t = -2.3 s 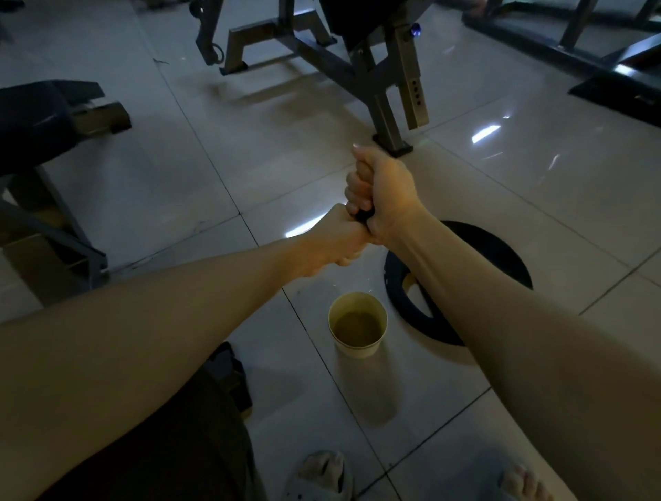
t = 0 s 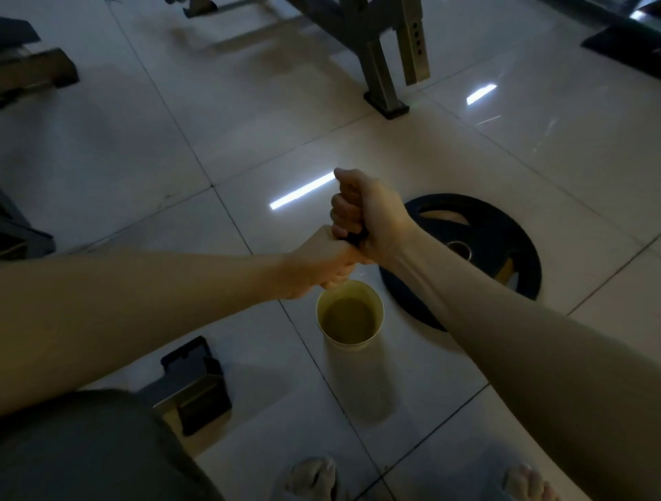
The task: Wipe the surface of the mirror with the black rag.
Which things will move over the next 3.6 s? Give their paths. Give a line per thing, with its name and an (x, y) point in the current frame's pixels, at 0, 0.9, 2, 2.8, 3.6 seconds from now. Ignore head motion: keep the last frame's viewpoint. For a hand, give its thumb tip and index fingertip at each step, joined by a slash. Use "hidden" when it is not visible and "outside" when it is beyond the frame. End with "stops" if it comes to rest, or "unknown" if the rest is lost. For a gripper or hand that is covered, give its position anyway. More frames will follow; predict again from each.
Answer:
black rag: (355, 238) (354, 271) (352, 266) (374, 246) hidden
left hand: (355, 256)/(349, 256) (363, 294)/(352, 292) (361, 292)/(345, 287) (379, 260)/(370, 259) unknown
right hand: (337, 179)/(365, 200) (327, 225)/(353, 244) (327, 218)/(353, 241) (393, 261)/(384, 236) unknown

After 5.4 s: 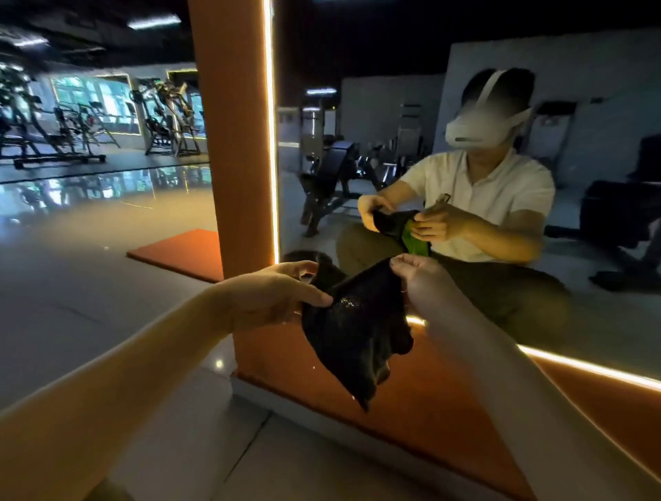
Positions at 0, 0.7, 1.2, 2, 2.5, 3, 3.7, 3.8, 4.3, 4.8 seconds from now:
black rag: (357, 325) (404, 363) (397, 364) (394, 362) (406, 365) (461, 352) (556, 267) (567, 249) outside outside
left hand: (329, 302)/(327, 277) (350, 350)/(350, 340) (349, 334)/(348, 329) (363, 315)/(369, 317) (360, 348)/(361, 325) (456, 345)/(471, 306) (544, 221)/(554, 217) (559, 193)/(567, 187) outside outside
right hand: (389, 262)/(382, 273) (436, 335)/(429, 321) (447, 352)/(441, 340) (425, 347)/(415, 336) (443, 352)/(446, 337) (459, 318)/(455, 315) (601, 240)/(561, 236) (599, 215)/(567, 212) outside outside

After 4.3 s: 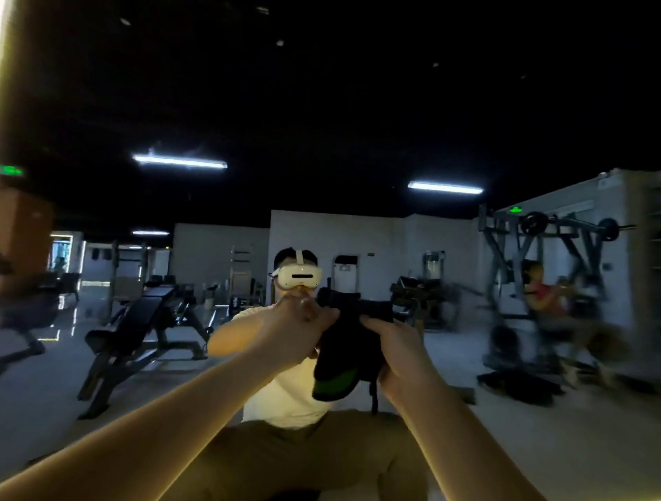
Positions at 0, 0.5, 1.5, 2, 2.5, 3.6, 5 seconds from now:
black rag: (349, 346) (453, 194) (502, 236) (411, 287) (505, 297) (474, 344) (380, 431)
left hand: (337, 305)/(326, 318) (371, 275)/(368, 261) (391, 263)/(368, 222) (364, 302)/(351, 266) (381, 324)/(367, 282) (384, 362)/(356, 322) (350, 446)/(339, 401)
right hand: (360, 322)/(360, 316) (448, 204)/(463, 181) (468, 229)/(499, 212) (403, 309)/(392, 278) (479, 294)/(499, 276) (457, 342)/(469, 318) (368, 458)/(362, 419)

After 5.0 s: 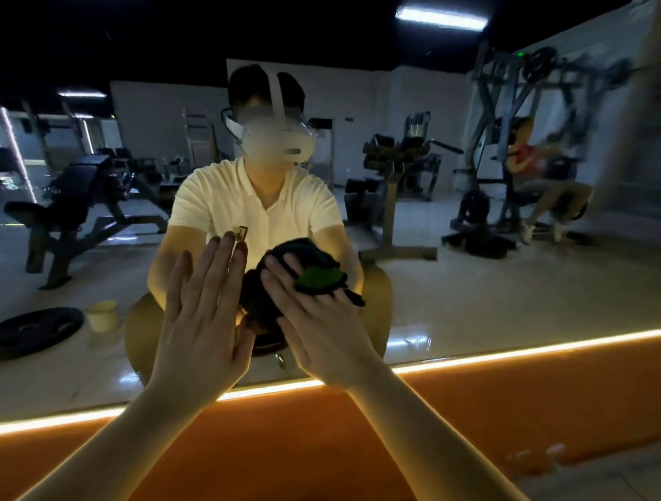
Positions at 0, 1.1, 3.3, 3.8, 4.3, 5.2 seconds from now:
black rag: (297, 284) (349, 323) (408, 359) (544, 339) (421, 335) (466, 266)
left hand: (253, 304)/(234, 250) (252, 339)/(243, 289) (342, 362)/(358, 316) (386, 351)/(398, 306) (392, 335)/(389, 285) (426, 293)/(411, 241)
right hand: (282, 315)/(269, 271) (351, 344)/(333, 312) (397, 384)/(400, 362) (532, 358)/(541, 341) (409, 365)/(411, 339) (440, 303)/(444, 267)

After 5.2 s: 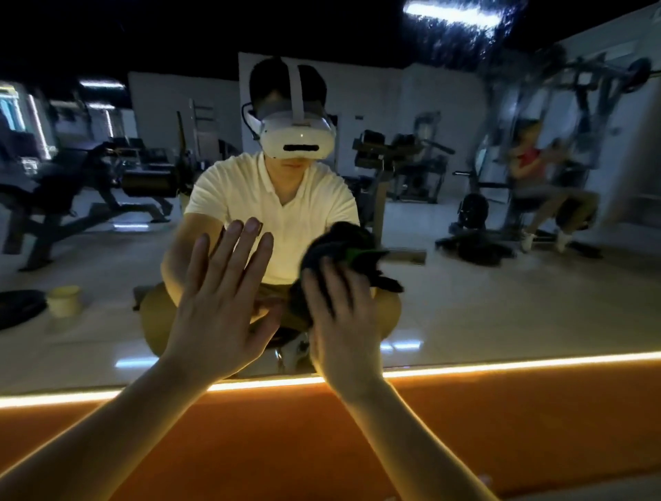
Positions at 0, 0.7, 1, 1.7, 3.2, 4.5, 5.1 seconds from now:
black rag: (341, 269) (511, 243) (363, 198) (485, 142) (453, 23) outside outside
left hand: (280, 297)/(260, 235) (292, 259)/(274, 195) (299, 256)/(271, 189) (289, 237)/(267, 171) (303, 107)/(254, 3) (335, 45)/outside (345, 18)/outside
right hand: (312, 309)/(309, 268) (470, 274)/(513, 227) (316, 252)/(337, 186) (440, 175)/(486, 126) (415, 72)/(433, 5) outside outside

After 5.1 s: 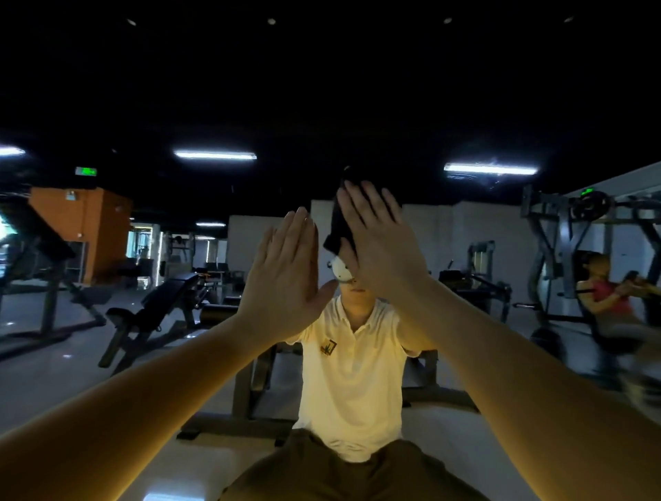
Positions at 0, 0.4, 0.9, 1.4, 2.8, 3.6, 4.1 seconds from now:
black rag: (353, 217) (522, 194) (340, 216) (549, 181) (656, 260) (489, 309) (623, 307)
left hand: (335, 273)/(307, 220) (387, 279)/(342, 214) (343, 275)/(314, 219) (449, 275)/(412, 217) (470, 335)/(438, 273) (444, 369)/(408, 314) (458, 369)/(412, 314)
right hand: (342, 233)/(348, 190) (495, 210)/(529, 175) (326, 238)/(321, 200) (524, 202)/(541, 164) (613, 278)/(646, 241) (471, 329)/(469, 287) (583, 315)/(619, 285)

